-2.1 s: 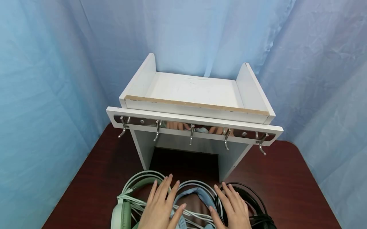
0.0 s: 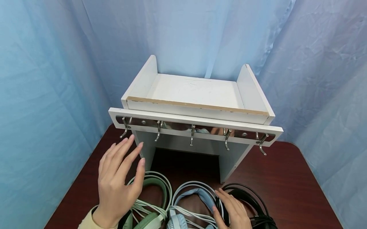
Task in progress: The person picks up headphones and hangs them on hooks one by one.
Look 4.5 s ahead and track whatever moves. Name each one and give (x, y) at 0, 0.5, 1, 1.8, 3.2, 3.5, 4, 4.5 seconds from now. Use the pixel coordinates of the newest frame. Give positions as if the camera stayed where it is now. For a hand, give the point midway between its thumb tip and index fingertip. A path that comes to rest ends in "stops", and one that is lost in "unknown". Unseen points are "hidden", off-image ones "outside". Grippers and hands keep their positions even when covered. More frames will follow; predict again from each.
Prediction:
left hand: (143, 152) (134, 138) (129, 130) (128, 118) (128, 113) stops
right hand: (214, 199) (213, 199) (213, 201) (210, 200) (193, 205) (180, 207) (164, 211) (152, 215)

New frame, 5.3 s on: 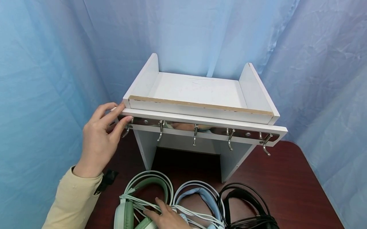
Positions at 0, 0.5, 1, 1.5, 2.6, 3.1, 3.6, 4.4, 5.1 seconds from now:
green headphones: (143, 204) (143, 204) (143, 204) (142, 203) (140, 198) (139, 193) (138, 189) (134, 181) (133, 177)
right hand: (144, 221) (145, 224) (148, 225) (147, 225) (148, 220) (147, 216) (149, 211) (147, 207) (145, 200)

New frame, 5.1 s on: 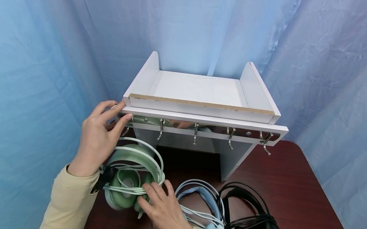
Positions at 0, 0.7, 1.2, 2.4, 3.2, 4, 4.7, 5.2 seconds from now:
green headphones: (133, 176) (132, 172) (134, 167) (133, 158) stops
right hand: (145, 199) (145, 193) (146, 190) (145, 186) (143, 188) (148, 196) (161, 209) (170, 217)

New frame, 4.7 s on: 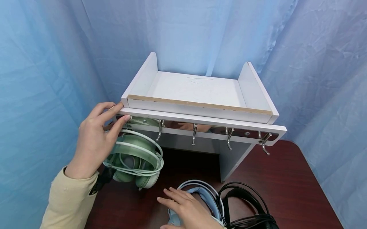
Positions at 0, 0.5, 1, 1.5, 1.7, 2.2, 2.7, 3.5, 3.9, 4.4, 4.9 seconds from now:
light blue headphones: (197, 211) (197, 211) (197, 211) (197, 211) (197, 211) (197, 211) (197, 211) (195, 212) (194, 211) (190, 209) (189, 208)
right hand: (160, 211) (170, 218) (181, 219) (188, 219) (189, 220) (191, 222) (193, 225) (194, 225) (194, 226) (192, 226) (189, 225)

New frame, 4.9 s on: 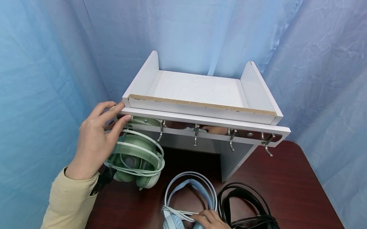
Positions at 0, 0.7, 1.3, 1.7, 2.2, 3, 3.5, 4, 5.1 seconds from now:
light blue headphones: (190, 209) (191, 203) (193, 199) (194, 197) (197, 193) (199, 190) (200, 186) (200, 181) (200, 172)
right hand: (190, 226) (190, 224) (192, 222) (195, 219) (196, 216) (197, 214) (197, 212) (196, 206) (198, 192)

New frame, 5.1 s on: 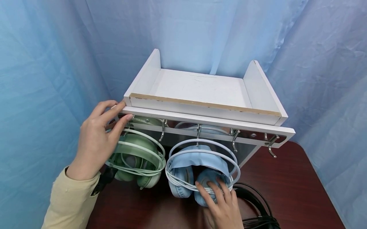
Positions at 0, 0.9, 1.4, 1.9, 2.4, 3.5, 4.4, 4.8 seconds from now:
light blue headphones: (201, 172) (199, 167) (198, 166) stops
right hand: (200, 193) (198, 187) (199, 185) (199, 185) (202, 187) (211, 192) (225, 204) (230, 211)

